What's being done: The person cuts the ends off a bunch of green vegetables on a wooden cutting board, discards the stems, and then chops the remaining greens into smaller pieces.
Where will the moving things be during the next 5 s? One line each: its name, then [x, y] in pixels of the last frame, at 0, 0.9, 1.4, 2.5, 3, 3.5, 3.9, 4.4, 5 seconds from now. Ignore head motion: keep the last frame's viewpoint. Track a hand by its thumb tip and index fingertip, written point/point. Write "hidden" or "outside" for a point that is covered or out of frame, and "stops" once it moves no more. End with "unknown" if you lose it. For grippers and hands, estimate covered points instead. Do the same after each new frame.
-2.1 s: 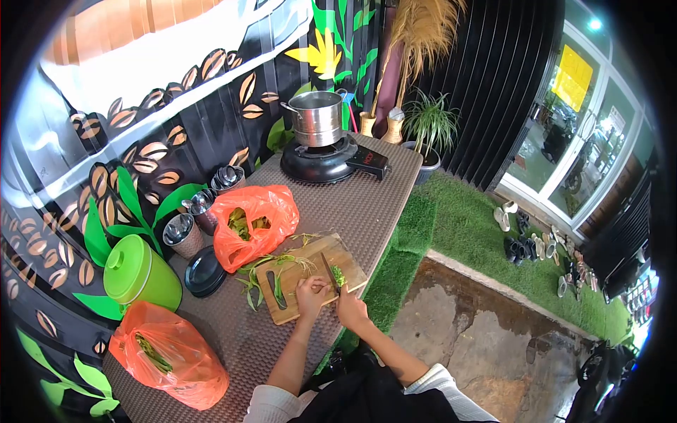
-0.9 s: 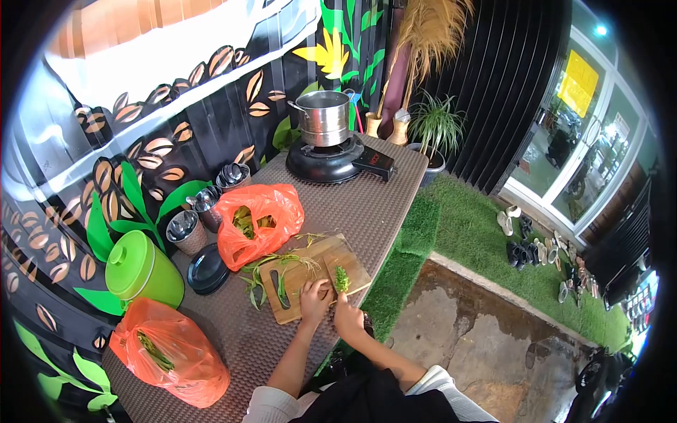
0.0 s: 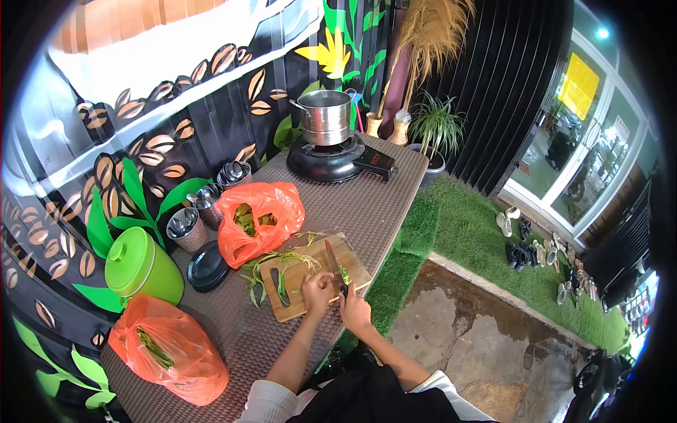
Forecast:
kitchen knife with black handle: [336, 270] [337, 281] [312, 291] [333, 276] stops
thin green vegetable stem: hidden [285, 256] [295, 273] [324, 286] stops
left hand: [329, 279]/[326, 273] [279, 251]/[277, 252] [302, 273]/[303, 269] [331, 287]/[330, 283] stops
right hand: [340, 293]/[353, 284] [339, 299]/[349, 295] [318, 304]/[326, 297] [340, 294]/[346, 287] [342, 294]/[348, 287] [337, 298]/[344, 292] [338, 299]/[345, 292] stops

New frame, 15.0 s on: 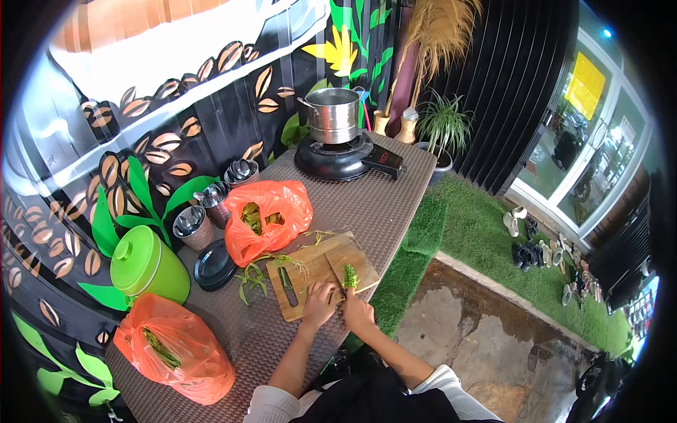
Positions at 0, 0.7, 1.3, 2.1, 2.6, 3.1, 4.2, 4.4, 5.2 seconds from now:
left hand: [333, 290]/[332, 286] [333, 288]/[333, 284] [333, 287]/[331, 284] [333, 288]/[329, 282] [332, 289]/[326, 278] [329, 292]/[326, 279] [325, 290]/[318, 277] [322, 287]/[319, 282] [331, 286]/[331, 283]

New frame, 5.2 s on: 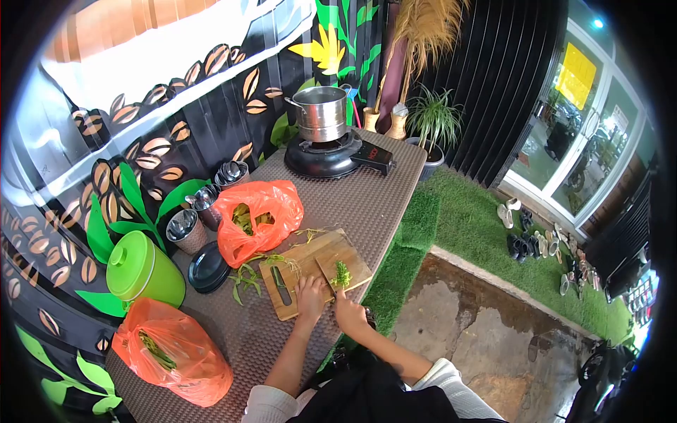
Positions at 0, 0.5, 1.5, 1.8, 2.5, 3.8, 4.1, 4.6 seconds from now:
right hand: [339, 306]/[342, 294] [338, 301]/[341, 291] [334, 292]/[337, 285] [335, 300]/[339, 292] [339, 295]/[346, 288] stops

